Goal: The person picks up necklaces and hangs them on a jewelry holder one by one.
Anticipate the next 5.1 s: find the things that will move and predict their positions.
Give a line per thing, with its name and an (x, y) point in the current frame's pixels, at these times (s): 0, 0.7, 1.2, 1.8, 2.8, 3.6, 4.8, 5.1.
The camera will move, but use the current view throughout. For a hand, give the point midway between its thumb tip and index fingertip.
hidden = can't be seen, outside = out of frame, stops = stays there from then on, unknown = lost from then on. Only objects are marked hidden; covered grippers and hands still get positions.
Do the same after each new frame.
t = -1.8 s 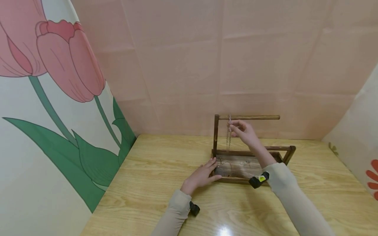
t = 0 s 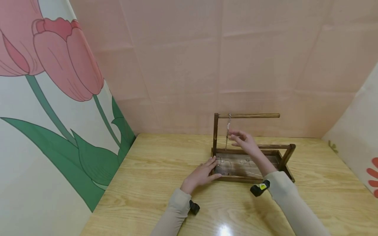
right hand: (237, 134) (237, 140) (236, 143) (238, 146) (244, 148) (250, 151) (257, 154) (259, 154)

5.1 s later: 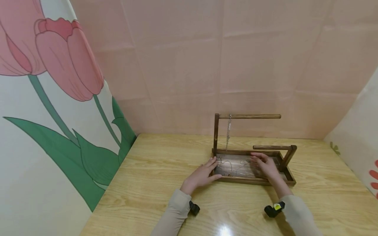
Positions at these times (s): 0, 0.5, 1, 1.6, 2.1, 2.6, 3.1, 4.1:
right hand: (260, 155) (260, 157) (259, 160) (255, 164) stops

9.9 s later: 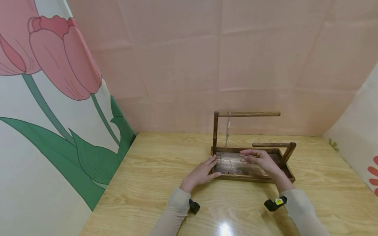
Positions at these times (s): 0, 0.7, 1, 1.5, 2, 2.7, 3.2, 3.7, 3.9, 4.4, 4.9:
thin delicate chain necklace: (243, 162) (242, 162) (241, 162) (239, 161) (238, 161) (237, 158) (237, 155) (238, 151) (238, 150) (240, 146) (243, 142)
right hand: (250, 155) (249, 156) (248, 155) (247, 154) (247, 151) (247, 147) (248, 142) (248, 138) (248, 136) (249, 132) (252, 128)

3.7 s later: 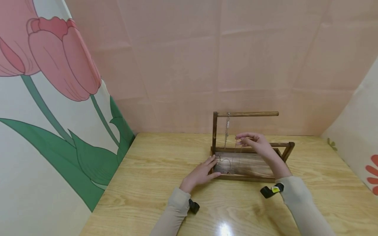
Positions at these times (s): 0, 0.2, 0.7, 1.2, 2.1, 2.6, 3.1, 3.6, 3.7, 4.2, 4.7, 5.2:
thin delicate chain necklace: (237, 151) (238, 150) (239, 146) (242, 142) (247, 138) (248, 137) (251, 135) (255, 135) (256, 135) (259, 135) (262, 135) (266, 134)
right hand: (247, 137) (247, 136) (248, 132) (250, 128) (256, 122) (257, 121) (261, 121) (265, 120) (266, 121) (270, 121) (272, 120) (276, 118)

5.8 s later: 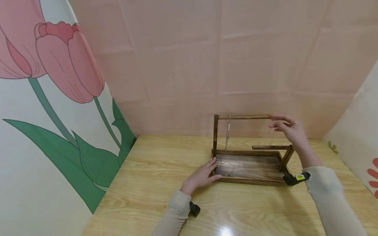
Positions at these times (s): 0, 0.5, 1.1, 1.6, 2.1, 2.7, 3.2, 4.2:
thin delicate chain necklace: (270, 135) (274, 134) (276, 132) (277, 131) (276, 131) (274, 131) (272, 131) (267, 130)
right hand: (280, 119) (284, 117) (286, 116) (286, 114) (285, 112) (284, 111) (281, 112) (276, 113)

